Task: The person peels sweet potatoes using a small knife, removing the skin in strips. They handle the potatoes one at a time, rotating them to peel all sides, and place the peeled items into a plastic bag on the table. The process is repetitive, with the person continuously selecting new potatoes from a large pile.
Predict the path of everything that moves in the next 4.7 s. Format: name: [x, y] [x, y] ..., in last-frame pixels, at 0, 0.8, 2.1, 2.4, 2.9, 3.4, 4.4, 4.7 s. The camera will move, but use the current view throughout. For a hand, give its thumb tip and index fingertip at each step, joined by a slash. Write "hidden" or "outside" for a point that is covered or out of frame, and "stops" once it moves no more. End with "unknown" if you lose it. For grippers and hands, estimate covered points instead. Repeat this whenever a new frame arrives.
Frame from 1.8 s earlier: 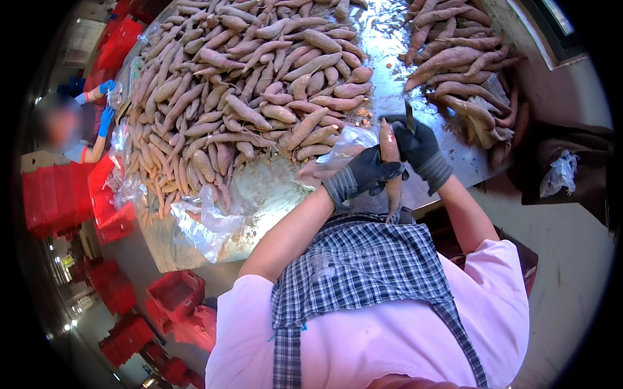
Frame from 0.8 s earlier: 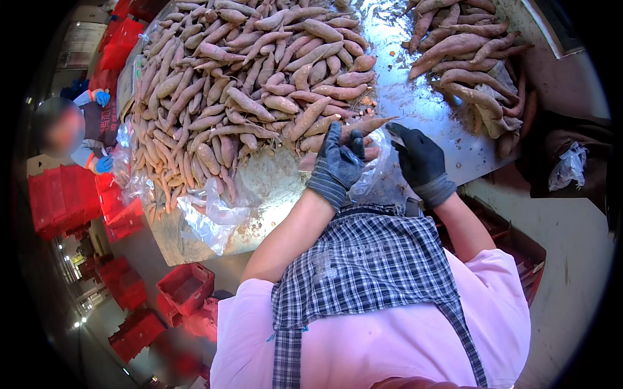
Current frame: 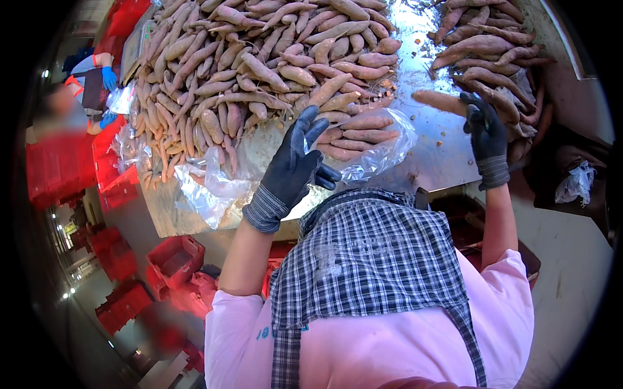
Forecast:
small knife with teal handle: [476, 101] [413, 158] [409, 102] [385, 120] [382, 121] [408, 113] [439, 124] [379, 159]
clear plastic bag of sweet potatoes: [368, 144] [355, 156] [374, 166] [379, 166] [377, 176] [377, 167] [369, 164] [351, 163]
slender tapered sweet potato: [443, 102] hidden [372, 126] [372, 137] [366, 126] [358, 112] [392, 136] [363, 155]
left hand: [319, 151]/[312, 109] [287, 149]/[289, 116] [378, 125]/[381, 125] [381, 147]/[378, 133] [364, 127]/[373, 113] [329, 112]/[347, 108] [317, 120]/[320, 102] [313, 152]/[316, 121]
right hand: [469, 109]/[465, 96] [413, 161]/[408, 152] [407, 120]/[400, 106] [404, 126]/[389, 112] [374, 138]/[376, 117] [411, 128]/[406, 105] [415, 155]/[407, 125] [389, 172]/[384, 147]

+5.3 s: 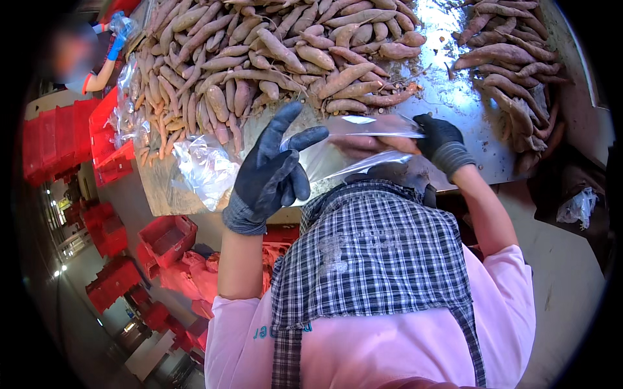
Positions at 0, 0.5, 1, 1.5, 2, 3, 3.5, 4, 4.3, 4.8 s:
small knife with teal handle: [429, 133] [462, 115] [472, 125] [409, 75] [357, 45] [401, 44] [353, 6] [401, 33] [416, 69] [400, 86]
clear plastic bag of sweet potatoes: [368, 146] [383, 145] [389, 146] [384, 136] [377, 123] [380, 144] [370, 121] [379, 128] [388, 144] [398, 156]
plump pointed sweet potato: hidden hidden hidden hidden hidden hidden hidden [383, 48] [377, 91] [383, 112]
small reddish sweet potato: hidden hidden hidden hidden hidden [380, 68] [357, 37] hidden hidden hidden
left hand: [294, 155]/[298, 113] [322, 151]/[320, 103] [329, 165]/[332, 114] [337, 153]/[352, 133] [326, 120]/[335, 106] [345, 102]/[348, 96] [321, 104]/[335, 94] [346, 68]/[351, 68] [363, 72]/[385, 82] [391, 126]/[384, 106]
right hand: [419, 140]/[418, 123] [444, 133]/[439, 130] [458, 141]/[451, 140] [401, 79]/[398, 72] [359, 52]/[355, 38] [390, 51]/[386, 60] [357, 11]/[361, 5] [395, 57]/[391, 56] [403, 80]/[402, 76] [420, 94]/[406, 79]

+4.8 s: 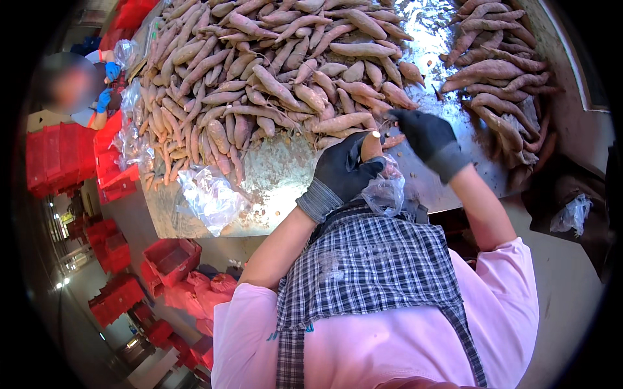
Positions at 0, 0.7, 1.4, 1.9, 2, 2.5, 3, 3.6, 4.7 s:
small knife with teal handle: [388, 118] [376, 148] [362, 178] [411, 207] [412, 211] [339, 254] [131, 217] hidden hidden
clear plastic bag of sweet potatoes: [386, 188] [385, 185] [352, 174] [368, 179] [365, 179] [336, 215] [220, 211] [130, 141] [137, 146]
plump pointed sweet potato: [371, 147] [362, 140] [346, 168] [346, 183] [341, 183] hidden hidden hidden hidden
left hand: [378, 161]/[372, 140] [343, 122]/[372, 122] [324, 186]/[320, 142] [308, 199]/[305, 160] [305, 203]/[305, 168] [245, 292]/[223, 218] [186, 266]/[154, 205] [85, 136]/[86, 129] [127, 160]/[128, 153]
right hand: [407, 125]/[395, 110] [405, 128]/[401, 112] [372, 187]/[368, 163] [428, 202]/[421, 193] [428, 199]/[420, 190] [345, 261]/[318, 244] [147, 243]/[141, 223] [175, 119]/[179, 109] [238, 167]/[244, 162]

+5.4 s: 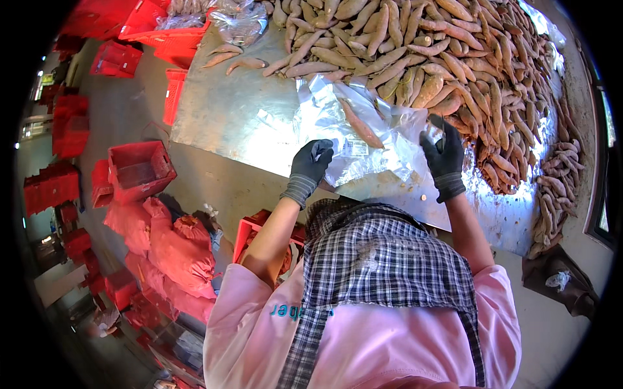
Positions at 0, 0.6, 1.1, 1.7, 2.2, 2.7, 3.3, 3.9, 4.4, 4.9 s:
small knife with teal handle: hidden hidden [512, 199] [549, 202] [534, 193] [540, 199] [518, 204] hidden hidden [543, 186]
clear plastic bag: [409, 136] [443, 144] [474, 192] [516, 188] [508, 185] [509, 167] [495, 185] [480, 199] [500, 179] [526, 173]
left hand: [332, 152]/[330, 145] [364, 156]/[370, 127] [463, 166]/[473, 185] [532, 189]/[526, 185] [535, 166]/[538, 149] [506, 153]/[503, 146] [490, 184]/[496, 177] [495, 178]/[500, 172] [504, 165]/[507, 158] [531, 168]/[545, 153]
right hand: [417, 141]/[434, 122] [483, 159]/[481, 159] [482, 214]/[496, 198] [546, 208]/[540, 192] [525, 199]/[522, 197] [528, 192]/[528, 194] [514, 206]/[517, 201] [509, 140]/[515, 133] [528, 146]/[528, 137] [538, 185]/[545, 177]

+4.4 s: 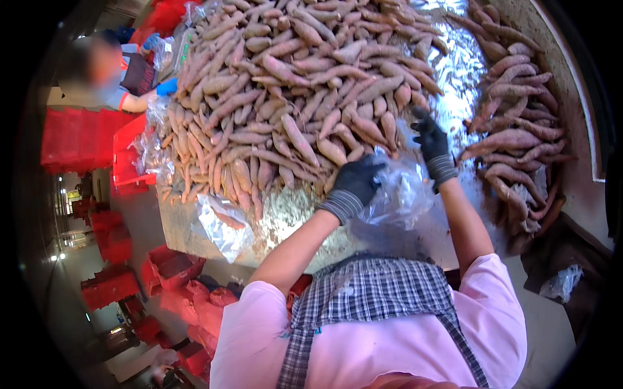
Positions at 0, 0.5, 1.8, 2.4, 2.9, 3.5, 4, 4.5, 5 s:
small knife with teal handle: hidden [437, 180] hidden [418, 189] [408, 214] [389, 247] [446, 192] [442, 226] [423, 241]
clear plastic bag: [394, 193] [370, 195] [356, 215] [345, 238] [361, 260] [340, 230] [339, 229] [371, 256] [378, 258]
thick cylindrical sweet potato: hidden hidden [420, 103] [407, 155] [388, 223] [379, 239] [390, 245] [387, 230] [397, 227]
left hand: [376, 180]/[383, 166] [320, 203]/[315, 176] [322, 231]/[328, 214] [308, 239]/[314, 225] [349, 255]/[343, 225] [385, 258]/[378, 228] [393, 259]/[391, 228] [368, 232]/[382, 218] [398, 248]/[406, 225]
right hand: [417, 125]/[414, 112] [429, 184]/[427, 168] [401, 87]/[401, 65] [415, 158]/[408, 165] [385, 245]/[386, 211] [409, 250]/[398, 235] [450, 208]/[447, 193] [424, 245]/[416, 227] [425, 241]/[429, 219]

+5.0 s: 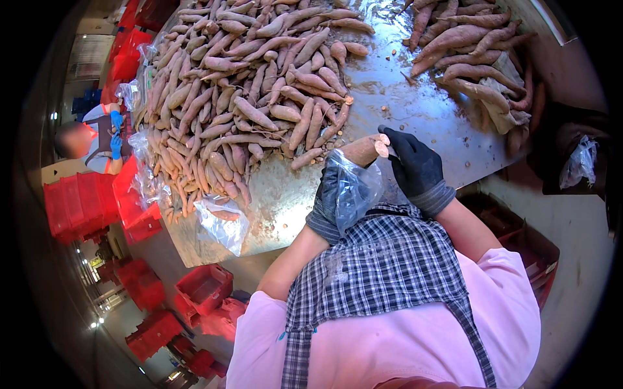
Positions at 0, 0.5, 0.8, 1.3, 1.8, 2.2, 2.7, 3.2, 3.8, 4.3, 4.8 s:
small knife with teal handle: [391, 156] [435, 120] [411, 134] [429, 133] [415, 134] [372, 140] [361, 173] [320, 195] [350, 165] [323, 112] [300, 134]
clear plastic bag: [352, 190] [351, 187] [335, 176] [295, 160] [295, 159] [342, 148] [311, 194] [292, 210] [280, 218] [281, 214] [280, 212]
thick cylindrical sweet potato: [360, 152] [362, 154] [374, 152] [384, 141] [359, 146] [359, 142] [302, 197] [289, 221] [272, 218] [275, 202] hidden
short tan sweet potato: [285, 113] [285, 113] [285, 113] [285, 113] [285, 113] [285, 113] [285, 113] [285, 113] [285, 113] [285, 113] [275, 146]
left hand: [368, 172]/[371, 149] [336, 160]/[357, 152] [360, 174]/[350, 139] [297, 132]/[293, 127] [324, 79]/[317, 84] [310, 94]/[327, 92] [264, 181]/[276, 171] [245, 198]/[249, 182] [227, 237]/[241, 215] [243, 221]/[249, 198] [266, 184]/[269, 162]
right hand: [395, 157]/[386, 130] [428, 140]/[415, 130] [407, 155]/[389, 160] [413, 149]/[403, 135] [391, 147]/[382, 131] [371, 145]/[376, 129] [369, 189]/[362, 160] [328, 209]/[325, 181] [343, 195]/[343, 193] [319, 126]/[320, 113] [295, 152]/[300, 158]

